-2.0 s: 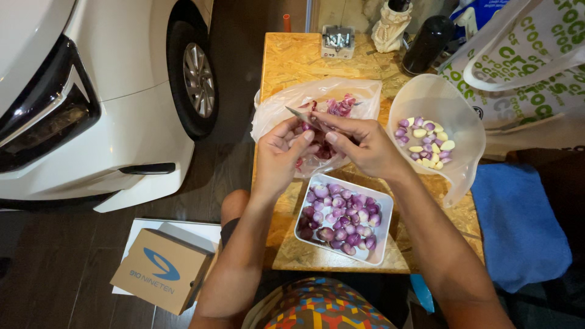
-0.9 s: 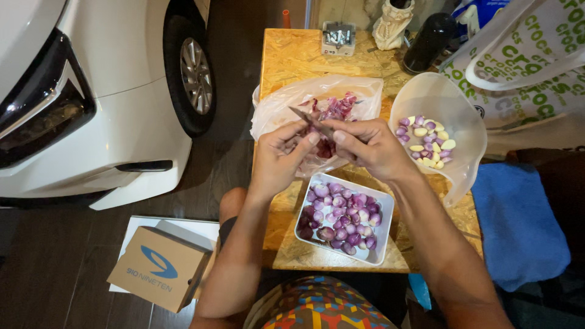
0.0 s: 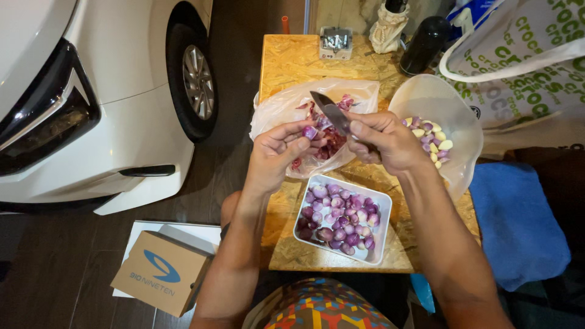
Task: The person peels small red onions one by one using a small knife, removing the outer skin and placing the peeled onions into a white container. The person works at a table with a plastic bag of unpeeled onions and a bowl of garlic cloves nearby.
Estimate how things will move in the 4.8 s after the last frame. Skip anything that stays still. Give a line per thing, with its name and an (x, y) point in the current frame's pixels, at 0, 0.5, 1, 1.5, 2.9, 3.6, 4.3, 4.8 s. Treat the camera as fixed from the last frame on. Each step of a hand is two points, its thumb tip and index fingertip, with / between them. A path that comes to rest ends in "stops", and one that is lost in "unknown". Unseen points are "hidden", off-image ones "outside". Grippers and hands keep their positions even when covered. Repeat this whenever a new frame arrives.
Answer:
small paring knife: (336, 117) (323, 112) (319, 127) (313, 120) (333, 117) (321, 124) (314, 126) (315, 127)
left hand: (305, 141)/(312, 124) (308, 141)/(303, 121) (308, 137)/(301, 120) (303, 133)/(302, 116) (300, 133)/(301, 116) (299, 130)/(301, 120) (299, 131)/(302, 122) (308, 135)/(310, 119)
right hand: (353, 124)/(334, 116) (334, 127)/(321, 114) (323, 137)/(311, 118) (329, 134)/(315, 118) (335, 133)/(327, 104) (330, 141)/(316, 117) (329, 140)/(316, 122) (335, 141)/(318, 126)

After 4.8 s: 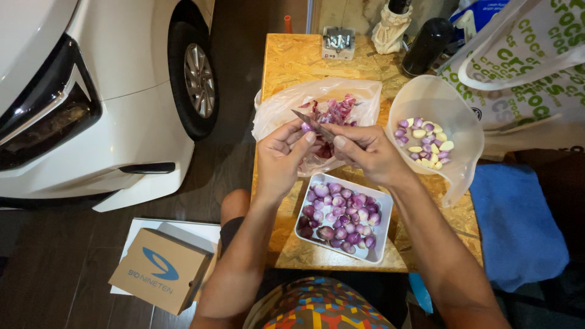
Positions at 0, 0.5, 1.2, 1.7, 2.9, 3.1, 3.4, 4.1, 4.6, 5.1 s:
small paring knife: (317, 127) (326, 123) (335, 119) (325, 130) (310, 132) (310, 131) (316, 129) (329, 124) (325, 126) (319, 131)
small red onion: (307, 128) (310, 130) (295, 127) (299, 127) (303, 127) (303, 129) (307, 129) (313, 133) (305, 130) (303, 130)
left hand: (311, 135)/(312, 119) (309, 138)/(314, 122) (296, 133)/(295, 119) (300, 132)/(300, 111) (298, 131)/(302, 116) (302, 132)/(305, 118) (304, 135)/(306, 120) (303, 134)/(314, 122) (309, 139)/(302, 124) (304, 135)/(304, 124)
right hand: (337, 141)/(321, 127) (344, 136)/(322, 133) (351, 129)/(333, 122) (329, 145)/(321, 115) (322, 149)/(313, 119) (323, 146)/(312, 118) (328, 142)/(319, 121) (344, 135)/(323, 133) (342, 142)/(324, 117) (332, 146)/(320, 126)

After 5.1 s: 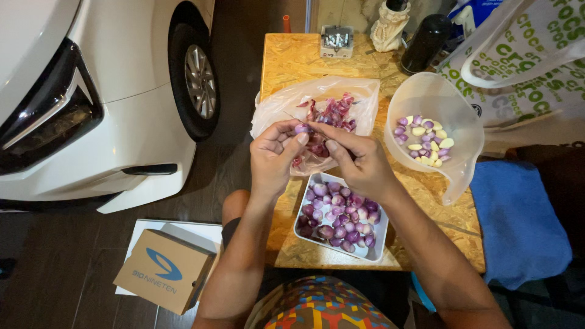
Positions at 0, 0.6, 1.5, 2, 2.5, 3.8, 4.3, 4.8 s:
small paring knife: (317, 131) (336, 122) (333, 128) (328, 130) (329, 130) (350, 105) (340, 111) (336, 110)
left hand: (302, 135)/(302, 124) (297, 132)/(304, 119) (323, 217)/(329, 206) (304, 219)/(300, 214) (312, 217)/(306, 219) (312, 130)/(311, 123) (307, 126)/(312, 116) (308, 125)/(315, 117)
right hand: (330, 145)/(318, 126) (340, 136)/(332, 107) (335, 140)/(346, 104) (336, 139)/(343, 105) (337, 140)/(342, 104) (338, 120)/(340, 123) (347, 125)/(339, 111) (338, 126)/(346, 103)

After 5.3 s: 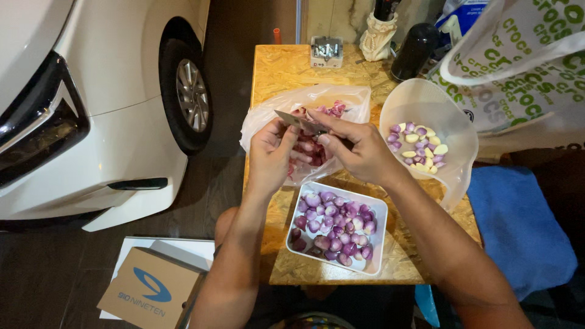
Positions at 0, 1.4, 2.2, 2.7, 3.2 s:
small paring knife: (308, 125) (316, 122) (325, 111) (326, 127) (320, 130)
left hand: (296, 126)/(303, 122) (297, 127)/(302, 116) (304, 135)/(303, 121) stops
right hand: (324, 140)/(314, 112) (335, 133)/(317, 122) (340, 121)/(321, 115) (329, 138)/(317, 115) (323, 138)/(310, 118)

